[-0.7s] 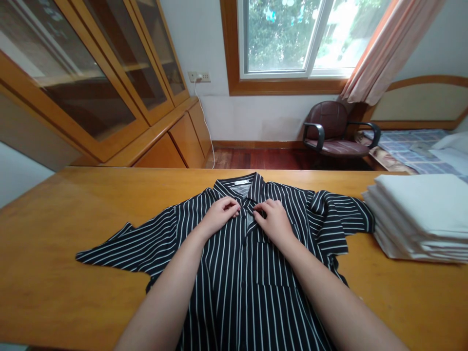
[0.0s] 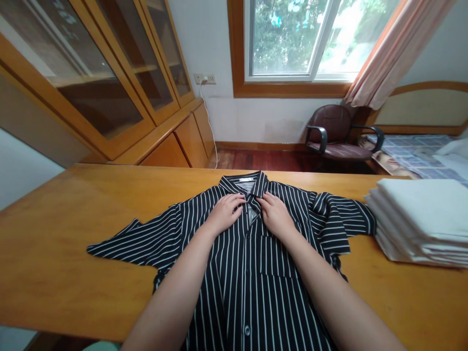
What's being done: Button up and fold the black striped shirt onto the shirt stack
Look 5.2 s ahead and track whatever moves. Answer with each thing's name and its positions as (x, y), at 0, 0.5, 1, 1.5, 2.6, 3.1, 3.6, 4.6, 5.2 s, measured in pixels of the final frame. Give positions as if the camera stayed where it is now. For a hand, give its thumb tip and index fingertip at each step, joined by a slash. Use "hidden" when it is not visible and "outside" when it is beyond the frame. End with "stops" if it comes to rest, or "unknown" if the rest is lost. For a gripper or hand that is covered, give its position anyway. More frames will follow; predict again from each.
black striped shirt: (249, 259) (246, 249) stops
left hand: (241, 208)/(247, 203) (243, 202)/(249, 195) (237, 198)/(244, 195) (241, 200)/(244, 202) (240, 203)/(242, 205) (245, 211)/(246, 215) (245, 213)/(247, 216) (244, 216)/(249, 215) (246, 219)/(252, 209)
right hand: (264, 207)/(256, 199) (252, 204)/(255, 191) (254, 197)/(257, 188) (254, 197)/(256, 187) (255, 197)/(256, 187) (261, 196)/(256, 194) (262, 197)/(256, 194) (269, 194)/(262, 195) (267, 194)/(260, 195)

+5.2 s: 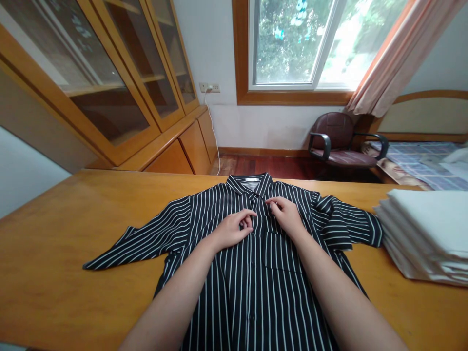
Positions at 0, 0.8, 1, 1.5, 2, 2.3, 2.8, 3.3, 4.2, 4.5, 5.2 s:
left hand: (251, 229)/(258, 218) (252, 236)/(262, 221) (253, 236)/(263, 220) (251, 234)/(262, 216) (250, 233)/(254, 224) (250, 231)/(248, 229) (251, 232)/(250, 229) stops
right hand: (272, 203)/(265, 203) (272, 204)/(265, 205) (271, 204)/(265, 205) (270, 205)/(264, 206) (260, 230)/(257, 228) (255, 236)/(255, 233) (255, 235)/(258, 236) (256, 233)/(257, 236) (256, 233)/(258, 236) (261, 233)/(260, 237) (250, 241)/(261, 244)

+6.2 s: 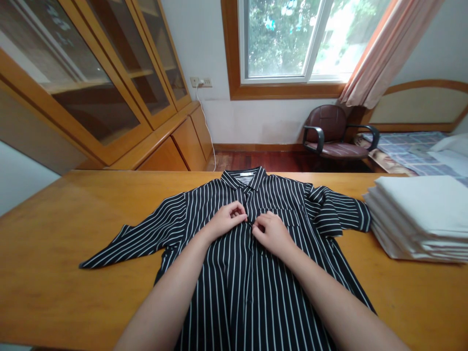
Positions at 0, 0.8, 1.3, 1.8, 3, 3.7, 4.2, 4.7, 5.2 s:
left hand: (247, 217)/(245, 217) (249, 217)/(250, 221) (250, 218)/(250, 221) (250, 217)/(249, 221) (249, 228)/(249, 224) (248, 223)/(248, 225) (247, 222)/(246, 224) (247, 221)/(246, 225) (242, 220)/(242, 224)
right hand: (256, 227)/(258, 234) (257, 225)/(258, 232) (256, 225)/(260, 232) (254, 224)/(256, 229) (256, 223)/(257, 228) (257, 222)/(258, 227) (259, 220)/(261, 223) (255, 224)/(257, 221) (260, 224)/(251, 216)

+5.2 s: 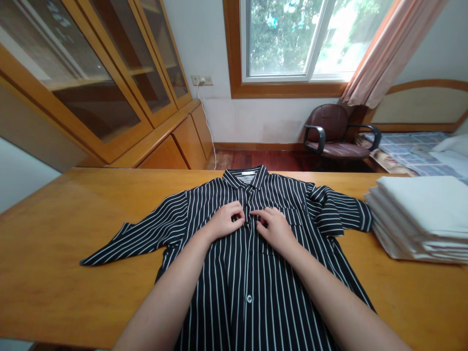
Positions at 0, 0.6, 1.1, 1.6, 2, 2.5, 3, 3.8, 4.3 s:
black striped shirt: (249, 247) (249, 247) (248, 247) (248, 246) (248, 246) (249, 241) (248, 234) (251, 230) (252, 230)
left hand: (242, 219)/(243, 223) (240, 213)/(244, 214) (239, 213)/(244, 211) (240, 213)/(246, 209) (243, 214)/(248, 205) (245, 210)/(249, 202) (241, 203)/(248, 195) (244, 219)/(246, 220) (247, 231)/(251, 223)
right hand: (260, 223)/(251, 215) (251, 228)/(250, 225) (254, 223)/(255, 226) (254, 224)/(254, 225) (254, 223)/(254, 221) (254, 216)/(255, 203) (255, 207)/(255, 196) (257, 198)/(256, 188) (259, 198)/(256, 191)

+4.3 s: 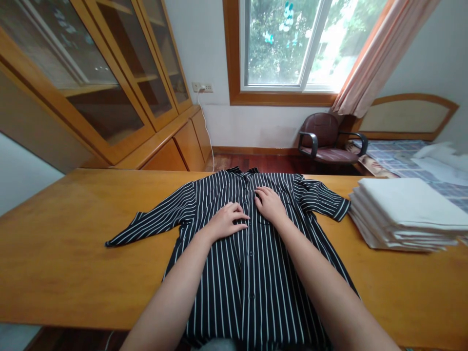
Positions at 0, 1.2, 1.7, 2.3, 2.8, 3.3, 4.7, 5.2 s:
right hand: (257, 198)/(255, 191) (247, 228)/(252, 231) (254, 225)/(256, 231) (249, 225)/(255, 230) (254, 224)/(255, 229) (254, 221)/(252, 225) stops

